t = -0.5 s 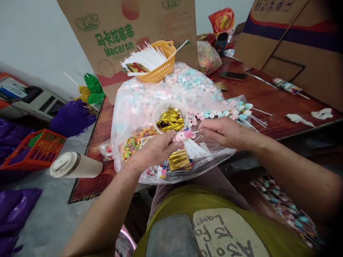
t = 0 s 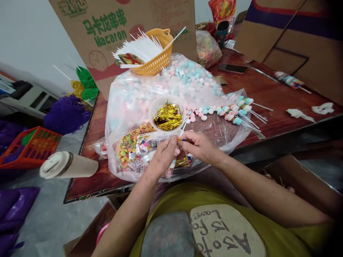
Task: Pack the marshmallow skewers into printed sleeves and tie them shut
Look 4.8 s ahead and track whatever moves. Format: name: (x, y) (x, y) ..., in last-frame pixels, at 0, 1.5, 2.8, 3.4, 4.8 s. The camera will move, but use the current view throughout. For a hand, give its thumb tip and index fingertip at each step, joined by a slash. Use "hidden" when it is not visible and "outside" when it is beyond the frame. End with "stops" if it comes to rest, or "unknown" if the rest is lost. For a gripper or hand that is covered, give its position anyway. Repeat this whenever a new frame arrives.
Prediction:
marshmallow skewer in printed sleeve: (172, 158) hidden (152, 153) (160, 150) (164, 159)
gold twist tie: hidden hidden (168, 109) (171, 131) (163, 147)
right hand: (180, 144)/(183, 149) (183, 166)/(183, 169) (171, 111)/(171, 116) (174, 134)/(172, 136) (168, 151)/(166, 150)

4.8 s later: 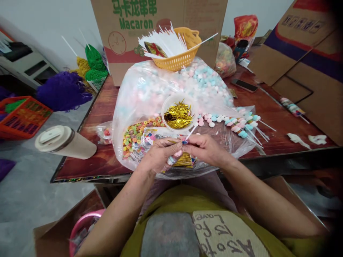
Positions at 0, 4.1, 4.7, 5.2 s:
left hand: (185, 143)/(183, 149) (175, 151)/(173, 150) (182, 145)/(177, 143) (187, 138)/(189, 137)

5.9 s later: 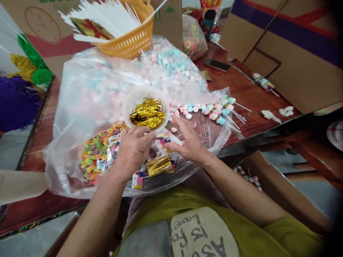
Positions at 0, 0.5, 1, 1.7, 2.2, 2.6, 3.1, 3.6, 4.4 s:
clear printed sleeve: (159, 145) (178, 157) (165, 143) (146, 158) (158, 156) (157, 152) (148, 154) (153, 154) (155, 151)
pastel marshmallow skewer: hidden hidden (221, 119) (188, 143) (171, 125) (172, 123) (191, 142) (199, 143) (155, 127)
left hand: (152, 138)/(154, 136) (180, 161)/(176, 164) (163, 151)/(167, 152) (140, 165)/(144, 168) (158, 162)/(154, 166) (155, 164)/(158, 165) (137, 166)/(144, 160) (143, 164)/(148, 158) (152, 164)/(151, 158)
right hand: (166, 140)/(167, 125) (187, 153)/(189, 161) (226, 123)/(223, 127) (222, 145)/(204, 143) (179, 151)/(179, 148) (183, 145)/(188, 148) (220, 149)/(209, 146) (232, 150)/(220, 148) (170, 152)/(170, 157)

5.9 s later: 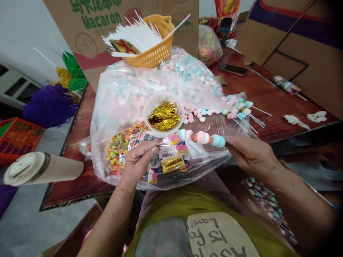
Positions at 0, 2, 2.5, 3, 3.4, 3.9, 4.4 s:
clear printed sleeve: (167, 145) (176, 156) (185, 157) (182, 157) (185, 153) (183, 147) (184, 152)
pastel marshmallow skewer: (202, 138) hidden (190, 155) (196, 155) (187, 151) (186, 147) (186, 152)
left hand: (157, 150)/(159, 147) (191, 168)/(188, 162) (193, 176)/(194, 150) (184, 175)/(181, 167) (188, 168)/(186, 158) (184, 152)/(177, 142) (190, 165)/(184, 158)

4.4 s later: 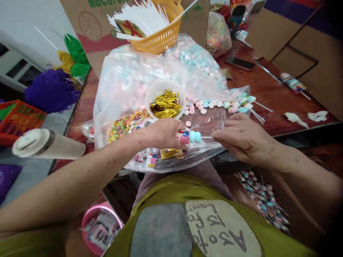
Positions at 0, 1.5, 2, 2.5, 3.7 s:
clear printed sleeve: (182, 136) (181, 150) (173, 147) (165, 163) (141, 145)
pastel marshmallow skewer: (184, 136) (182, 155) (170, 155) (163, 165) (141, 145)
left hand: (187, 149)/(181, 142) (184, 138)/(185, 147) (178, 143)/(179, 152) (178, 146)/(174, 155) (144, 127)/(146, 131)
right hand: (217, 140)/(212, 143) (182, 138)/(184, 142) (177, 141)/(178, 143) (181, 148)/(169, 144) (166, 103)/(164, 107)

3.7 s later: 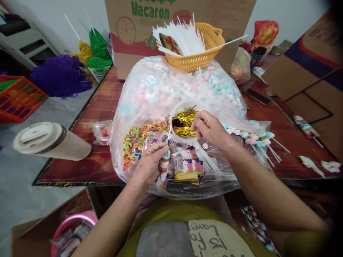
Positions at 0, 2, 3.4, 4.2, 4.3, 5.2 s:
clear printed sleeve: (164, 166) (196, 166) (182, 141) hidden hidden hidden
pastel marshmallow skewer: (164, 166) (193, 170) (182, 141) hidden hidden hidden
gold twist tie: (192, 128) (198, 168) hidden hidden hidden hidden
clear printed sleeve: hidden hidden hidden (190, 157) (188, 158) (205, 154)
left hand: (172, 146)/(170, 149) (201, 173)/(197, 177) (186, 174)/(188, 167) (194, 159)/(187, 158) (192, 155)/(188, 157) (204, 154)/(202, 150)
right hand: (194, 122)/(189, 125) (199, 170)/(200, 175) (182, 173)/(187, 183) unknown

